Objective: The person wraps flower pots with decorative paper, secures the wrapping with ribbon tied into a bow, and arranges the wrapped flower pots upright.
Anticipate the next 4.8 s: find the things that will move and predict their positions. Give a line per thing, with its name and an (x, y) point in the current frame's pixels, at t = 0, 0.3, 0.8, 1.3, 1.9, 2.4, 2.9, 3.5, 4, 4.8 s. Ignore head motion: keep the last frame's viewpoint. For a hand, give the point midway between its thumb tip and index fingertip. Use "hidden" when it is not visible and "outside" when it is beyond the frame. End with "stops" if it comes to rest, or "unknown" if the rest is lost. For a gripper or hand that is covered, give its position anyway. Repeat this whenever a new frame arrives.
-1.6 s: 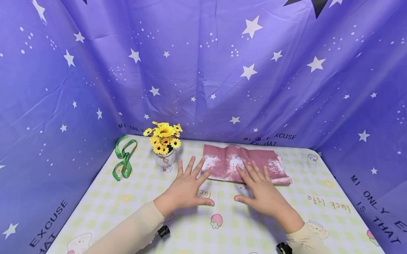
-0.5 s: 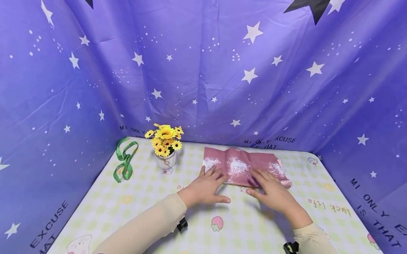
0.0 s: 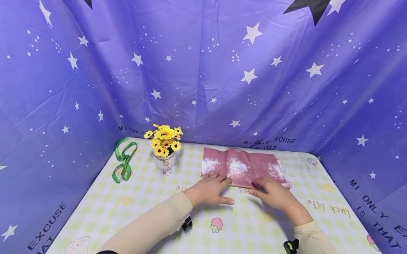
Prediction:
pink wrapping paper: (245, 168) (245, 168) (243, 170) (242, 177) (245, 183) (248, 186) (248, 188) (250, 189) (252, 187) (254, 184)
left hand: (238, 191) (239, 192) (234, 192) (232, 193) (232, 197) (234, 190) (233, 184) (237, 190) (238, 200) (239, 197)
right hand: (256, 185) (257, 188) (255, 193) (250, 205) (245, 213) (243, 216) (240, 218) (239, 214) (240, 207) (243, 202)

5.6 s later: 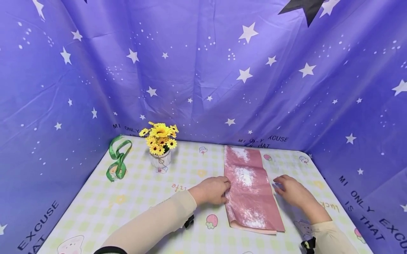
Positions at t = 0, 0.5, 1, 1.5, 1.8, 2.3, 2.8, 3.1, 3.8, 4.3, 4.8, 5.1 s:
pink wrapping paper: (249, 183) (250, 183) (249, 182) (250, 183) (250, 183) (250, 186) (250, 188) (250, 188) (243, 184) (226, 182) (222, 183) (222, 184)
left hand: (233, 196) (233, 197) (233, 196) (233, 196) (242, 187) (279, 184) (277, 183) (274, 177) (230, 160) (198, 163) (186, 178) (185, 181)
right hand: (279, 185) (277, 189) (271, 190) (270, 193) (270, 192) (272, 196) (272, 195) (272, 191) (268, 193) stops

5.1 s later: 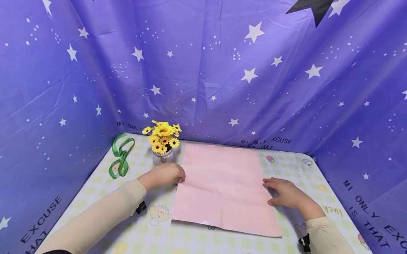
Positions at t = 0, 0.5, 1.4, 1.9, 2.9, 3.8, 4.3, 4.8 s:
white pot of yellow flowers: (163, 143) (163, 143) (163, 143) (163, 143) (163, 142) (198, 141) (220, 150) (228, 160)
left hand: (186, 180) (188, 184) (184, 186) (162, 167) (167, 151) (202, 148) (222, 159) (228, 170)

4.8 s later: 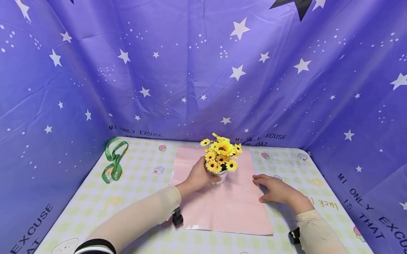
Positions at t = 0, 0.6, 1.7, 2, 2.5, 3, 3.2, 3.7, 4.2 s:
pink wrapping paper: (214, 187) (213, 187) (198, 189) stops
white pot of yellow flowers: (220, 159) (220, 162) (202, 162) (205, 162) (217, 162) (226, 167) (228, 169) (229, 172) (232, 172)
left hand: (222, 169) (221, 170) (201, 174) (203, 173) (209, 172) (215, 173) (217, 172) (221, 173) (223, 174)

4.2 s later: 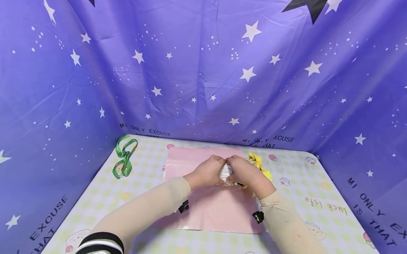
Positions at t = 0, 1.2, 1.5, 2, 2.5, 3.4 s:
white pot of yellow flowers: (240, 172) (240, 175) (240, 175) (240, 175) (238, 175) (225, 176)
left hand: (230, 174) (168, 173) (171, 176) (171, 175) (173, 168) (185, 157)
right hand: (232, 172) (236, 172) (236, 173) (236, 172) (234, 172) (218, 174)

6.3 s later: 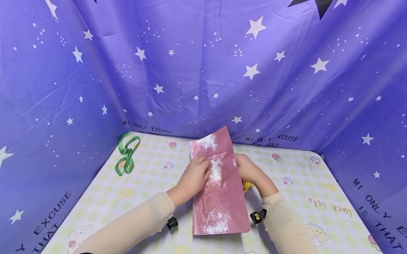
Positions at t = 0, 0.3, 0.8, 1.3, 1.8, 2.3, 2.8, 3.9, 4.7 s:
pink wrapping paper: (218, 183) (217, 183) (218, 184) (219, 185) (213, 183) (216, 179) (214, 171) stops
white pot of yellow flowers: (244, 183) (244, 178) (241, 178) (242, 178) (241, 174) (233, 161) (219, 151) (213, 149) (213, 149)
left hand: (216, 169) (217, 170) (216, 172) (217, 173) (217, 172) (215, 172) (213, 176) (192, 170) (178, 181)
right hand: (232, 164) (241, 159) (244, 168) (245, 156) (219, 178) (221, 177) (221, 172) (217, 172) (218, 171)

